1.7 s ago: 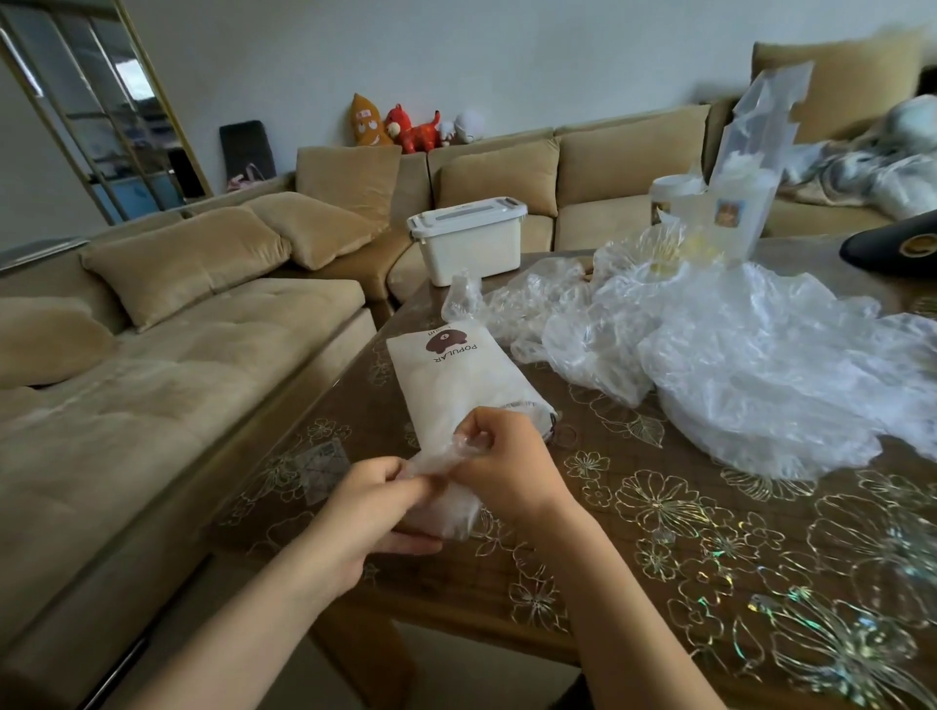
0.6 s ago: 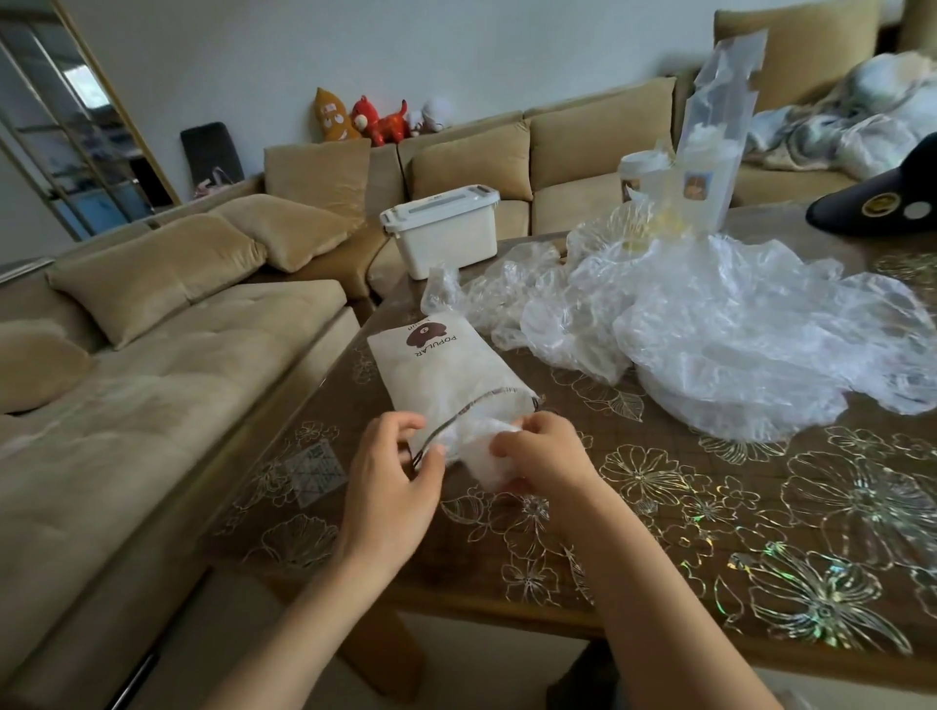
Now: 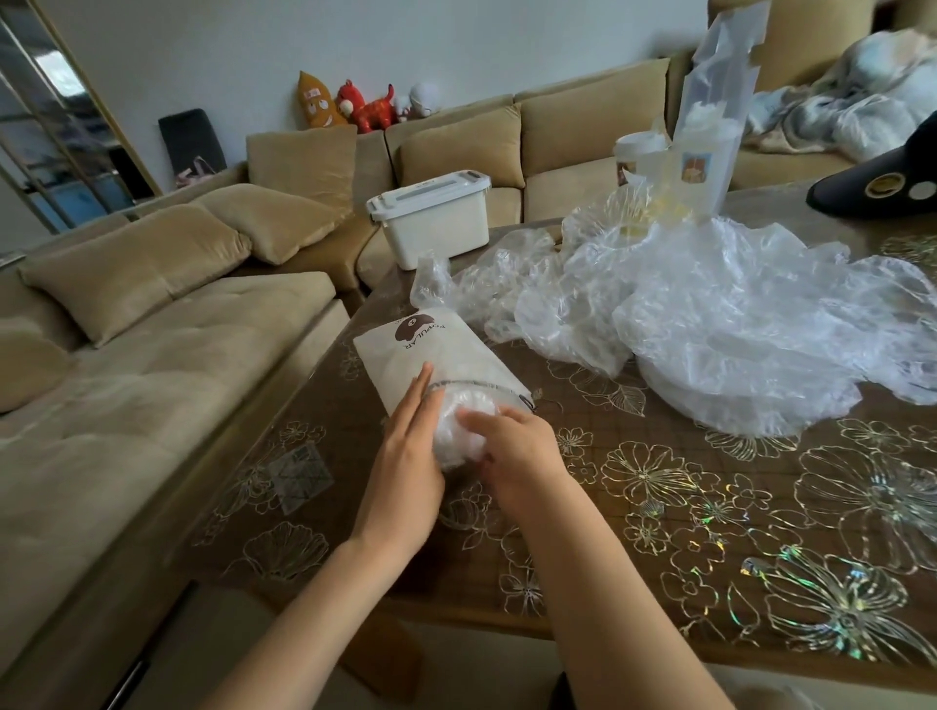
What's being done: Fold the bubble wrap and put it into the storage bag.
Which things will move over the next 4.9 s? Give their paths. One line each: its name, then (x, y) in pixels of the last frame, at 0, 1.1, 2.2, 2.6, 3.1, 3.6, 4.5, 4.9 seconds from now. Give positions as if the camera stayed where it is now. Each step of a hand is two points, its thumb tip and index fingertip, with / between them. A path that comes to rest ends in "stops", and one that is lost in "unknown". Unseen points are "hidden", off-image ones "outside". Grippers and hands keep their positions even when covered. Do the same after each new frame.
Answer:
white drawstring storage bag with bear print: (436, 369) (418, 380) (381, 361) (387, 366) stops
clear plastic wrap cover: hidden hidden (492, 370) (559, 448) (587, 469) (597, 518) (583, 540) (568, 544)
left hand: (415, 436)/(436, 371) (455, 442)/(456, 408) (426, 422)/(428, 397) (432, 424)/(432, 402) (506, 419)/(509, 426) (538, 420)/(536, 381) (559, 656)/(571, 537) (542, 552)/(553, 526)
right hand: (447, 421)/(461, 416) (604, 385)/(586, 369) (517, 378)/(498, 368) (677, 450)/(661, 435) (661, 466)/(679, 417) (651, 390)/(629, 382) (628, 474)/(629, 439) (608, 668)/(573, 477)

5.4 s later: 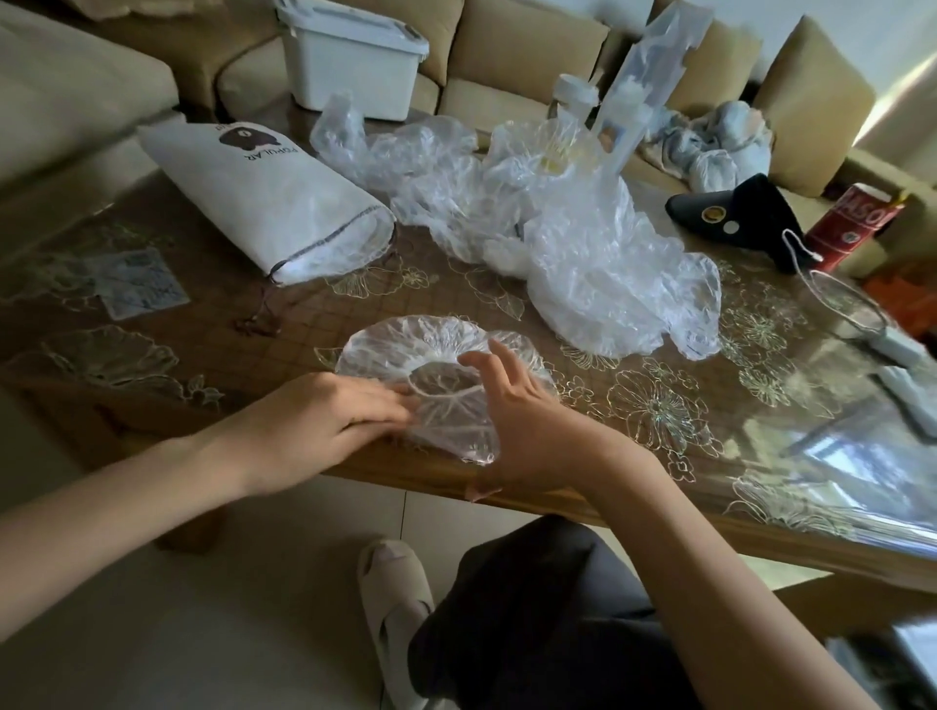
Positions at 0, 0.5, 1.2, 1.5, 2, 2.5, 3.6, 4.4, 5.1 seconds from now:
clear plastic wrap cover: (439, 384) (461, 354) (432, 361) (436, 388) (441, 412) (431, 412) (308, 339) (225, 318) (37, 230)
left hand: (403, 428)/(428, 399) (392, 311)/(388, 333) (373, 327)/(360, 347) (401, 379)/(388, 386) (454, 355)/(464, 339) (456, 370)/(442, 366) (242, 184)/(318, 257) (225, 242)/(240, 238) (55, 212)/(72, 206)
right hand: (462, 497)/(456, 347) (511, 329)/(524, 361) (540, 351)/(538, 339) (492, 338)/(471, 298) (453, 387)/(441, 358) (564, 372)/(562, 349) (331, 274)/(296, 257) (217, 220)/(238, 251) outside/(32, 291)

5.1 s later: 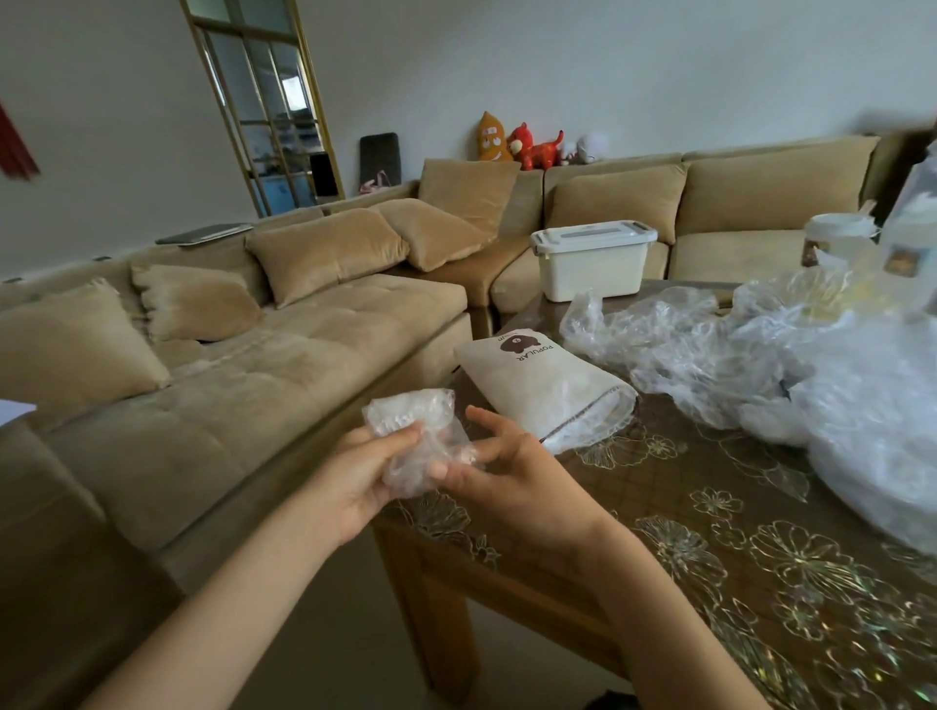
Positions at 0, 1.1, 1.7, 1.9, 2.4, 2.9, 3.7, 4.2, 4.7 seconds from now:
white drawstring storage bag with bear print: (545, 385) (545, 385) (545, 385) (545, 385) (545, 385) (545, 385) (570, 390) (602, 425) (601, 440)
clear plastic wrap cover: (419, 439) (441, 465) (471, 466) (475, 469) (501, 498) (575, 478) (629, 460) (614, 475) hidden
left hand: (427, 428)/(429, 416) (447, 456)/(451, 444) (480, 486)/(491, 451) (489, 490)/(504, 464) (501, 476)/(510, 481) (559, 477)/(561, 455) (573, 381)/(573, 353) (600, 431)/(609, 389) (622, 479)/(630, 420)
right hand: (409, 468)/(416, 481) (446, 471)/(452, 502) (482, 473)/(509, 437) (490, 488)/(476, 464) (529, 505)/(521, 502) (585, 479)/(588, 471) (643, 457)/(639, 441) (590, 462)/(615, 479) (631, 479)/(610, 476)

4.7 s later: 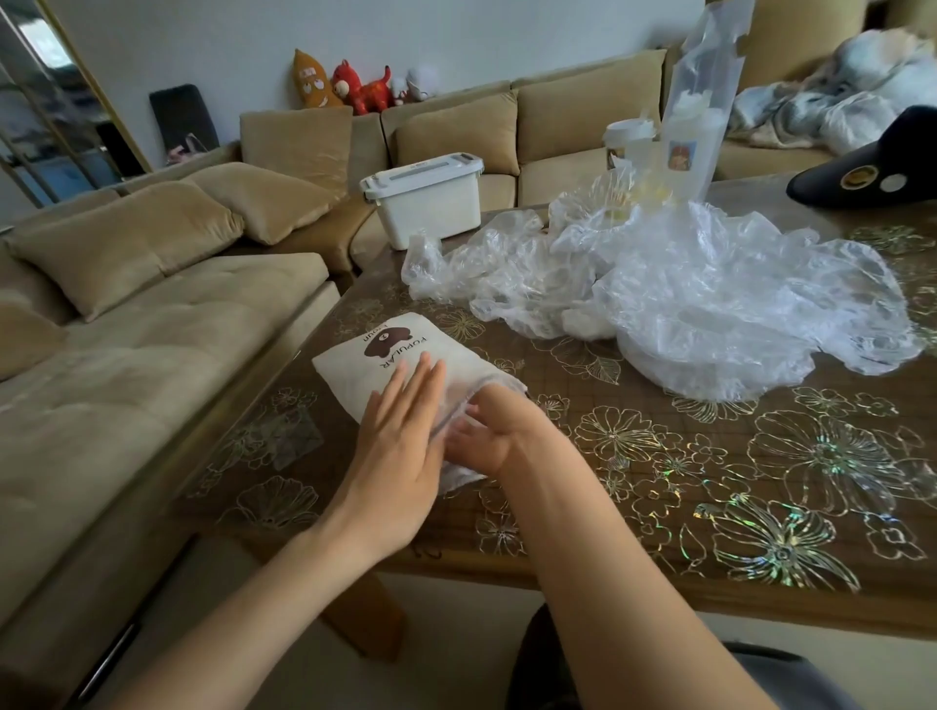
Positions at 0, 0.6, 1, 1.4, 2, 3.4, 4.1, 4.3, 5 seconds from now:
white drawstring storage bag with bear print: (413, 378) (396, 341) (391, 327) stops
clear plastic wrap cover: hidden hidden hidden (581, 348) (513, 419) (468, 462) (467, 489) (462, 490) (463, 438)
left hand: (444, 410)/(441, 350) (443, 387)/(435, 343) (444, 360)/(430, 318) (481, 363)/(494, 352) (431, 403)/(442, 380) (446, 518)/(469, 461) (449, 562)/(432, 426) (432, 602)/(439, 463) (406, 413)/(395, 456)
right hand: (466, 407)/(455, 409) (597, 363)/(587, 351) (622, 377)/(641, 346) (556, 380)/(533, 374) (558, 407)/(546, 396) (464, 541)/(471, 476) (482, 506)/(490, 417) (481, 574)/(489, 423) (508, 398)/(533, 441)

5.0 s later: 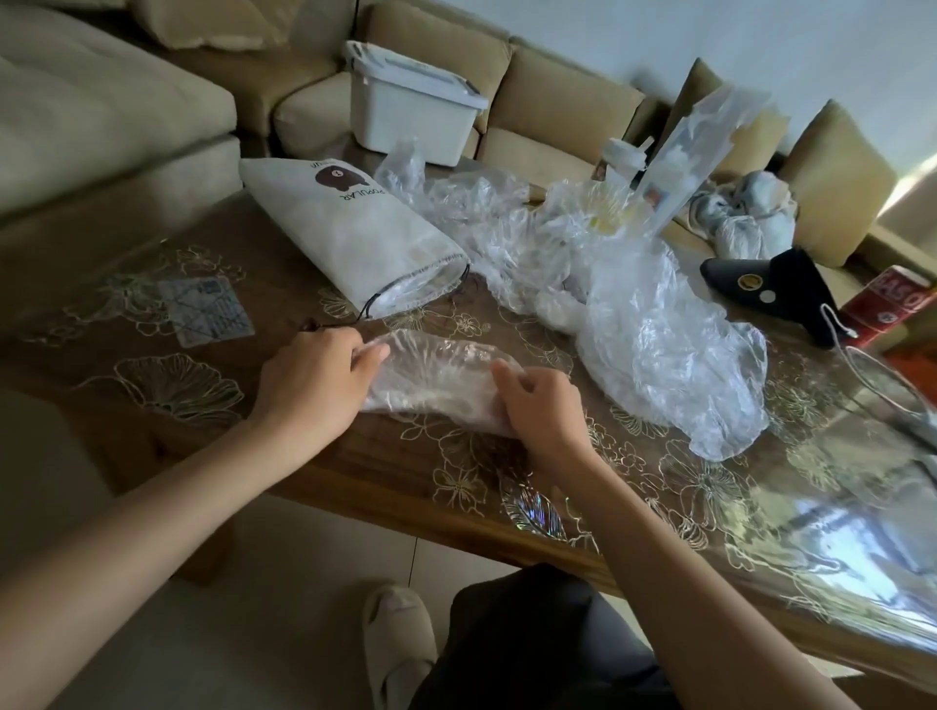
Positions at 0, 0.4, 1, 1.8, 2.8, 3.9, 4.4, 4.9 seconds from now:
clear plastic wrap cover: (436, 381) (421, 384) (447, 393) (567, 454) (537, 465) (538, 425) (532, 404) (510, 420)
left hand: (383, 334)/(352, 375) (360, 336)/(333, 327) (434, 375)/(423, 379) (623, 401)/(582, 399) (554, 432)/(560, 425) (583, 434)/(576, 420) (550, 433)/(567, 403) (485, 381)/(517, 416)
right hand: (493, 356)/(506, 405) (505, 361)/(527, 362) (548, 374)/(551, 373) (563, 407)/(549, 389) (603, 402)/(596, 363) (524, 447)/(554, 471) (544, 425)/(548, 390) (538, 419)/(563, 425)

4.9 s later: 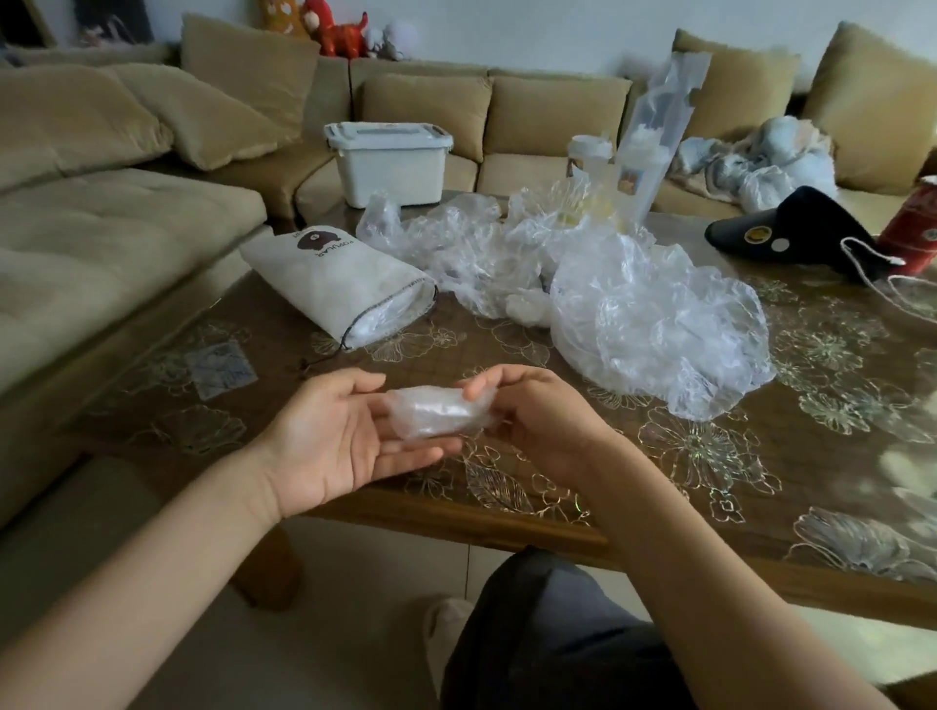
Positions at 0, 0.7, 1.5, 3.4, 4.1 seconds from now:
white drawstring storage bag with bear print: (341, 281) (341, 281) (341, 281) (280, 325) (319, 281)
clear plastic wrap cover: (436, 410) (349, 382) (432, 351) hidden hidden
left hand: (402, 380)/(450, 406) (347, 396)/(353, 384) (371, 331)/(379, 302) (350, 400)/(341, 338) (358, 342)/(358, 294)
right hand: (476, 407)/(469, 404) (371, 395)/(373, 383) (445, 352)/(452, 340) (343, 353)/(341, 355) (564, 381)/(578, 335)

